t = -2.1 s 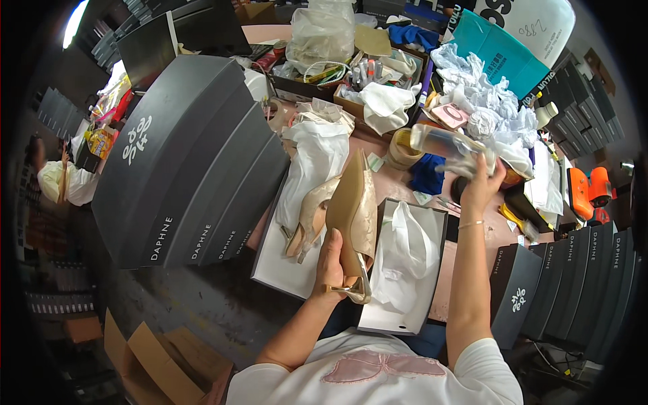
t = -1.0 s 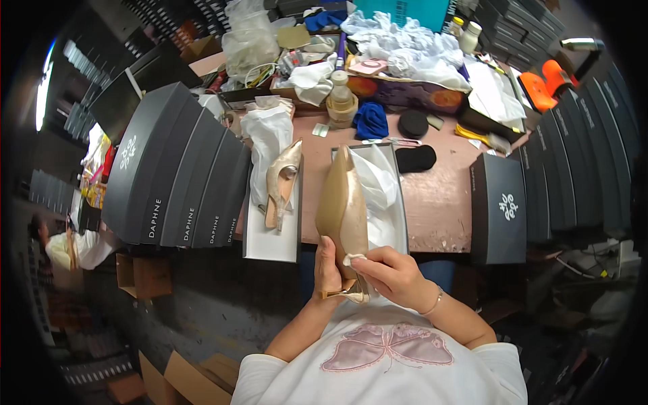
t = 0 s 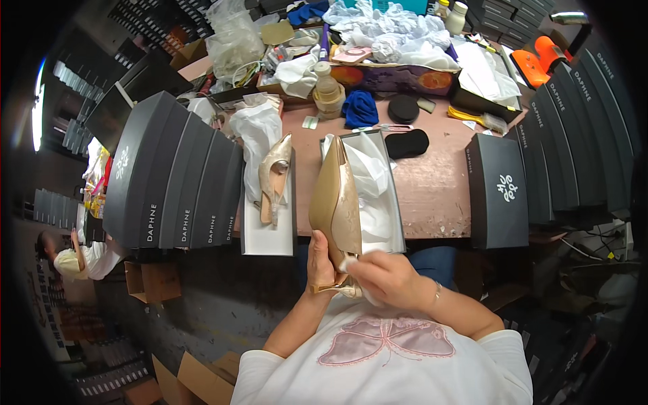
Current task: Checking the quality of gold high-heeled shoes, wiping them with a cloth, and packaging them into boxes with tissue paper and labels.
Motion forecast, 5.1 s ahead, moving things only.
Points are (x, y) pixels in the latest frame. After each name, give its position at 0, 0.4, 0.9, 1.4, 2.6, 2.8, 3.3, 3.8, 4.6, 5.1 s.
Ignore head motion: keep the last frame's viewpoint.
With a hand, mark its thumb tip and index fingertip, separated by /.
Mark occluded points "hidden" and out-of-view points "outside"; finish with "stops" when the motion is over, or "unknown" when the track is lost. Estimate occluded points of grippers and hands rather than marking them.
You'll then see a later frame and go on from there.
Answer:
small white wiping cloth: (348, 264) (348, 266) (348, 261) (363, 263) (357, 256) (347, 250) (348, 270) (348, 263) (347, 251) (351, 268)
left hand: (310, 229)/(338, 219) (312, 230)/(338, 216) (314, 228)/(338, 216) (315, 226)/(337, 215) (320, 221)/(343, 212) (319, 225)/(344, 216) (314, 225)/(340, 217) (311, 224)/(336, 218) (306, 231)/(328, 214) (305, 233)/(322, 217)
right hand: (359, 278)/(352, 269) (358, 277)/(351, 268) (357, 275)/(348, 264) (358, 283)/(349, 275) (360, 274)/(353, 264) (360, 273)/(355, 263) (356, 278)/(350, 269) (353, 271)/(350, 263) (350, 256)/(354, 252) (351, 267)/(355, 263)

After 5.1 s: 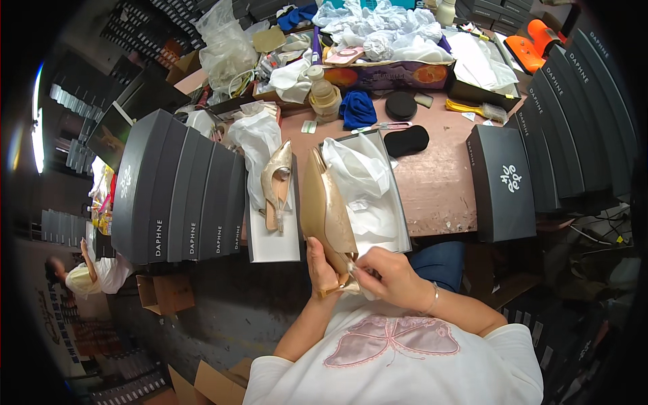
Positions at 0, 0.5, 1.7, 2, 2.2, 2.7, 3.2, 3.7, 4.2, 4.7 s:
gold high-heeled shoe: (327, 215) (312, 209) (317, 216) (301, 206) (306, 196) (313, 217) (332, 220) (332, 222) (341, 219) (386, 260)
small white wiping cloth: (355, 270) (371, 290) (369, 288) (369, 287) (368, 279) (370, 293) (337, 285) (392, 274) (399, 285) (417, 223)
left hand: (308, 238)/(325, 221) (289, 228)/(322, 216) (301, 240)/(318, 218) (282, 237)/(313, 216) (298, 247)/(306, 207) (302, 221)/(332, 212) (335, 231)/(363, 212) (330, 240)/(360, 230) (336, 228)/(364, 220) (354, 254)/(390, 243)
right hand: (355, 269)/(358, 265) (368, 290)/(369, 282) (347, 263)/(351, 258) (360, 283)/(357, 270) (360, 270)/(357, 249) (374, 283)/(373, 273) (352, 295)/(345, 288) (387, 265)/(389, 264) (393, 274)/(393, 272) (419, 206)/(415, 204)

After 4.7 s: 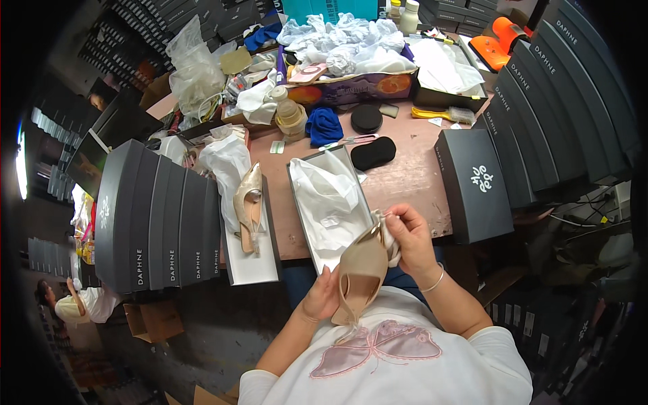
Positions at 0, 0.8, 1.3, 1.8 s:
gold high-heeled shoe: (361, 273) (352, 265) (349, 266) (347, 264)
small white wiping cloth: (388, 235) (371, 227) (352, 236) (367, 197)
left hand: (328, 271)/(365, 257) (358, 276)/(339, 248) (354, 276)/(335, 251) (343, 277)/(346, 264)
right hand: (388, 219)/(384, 217) (380, 234)/(377, 226) (361, 235)/(359, 231) (372, 200)/(371, 194)

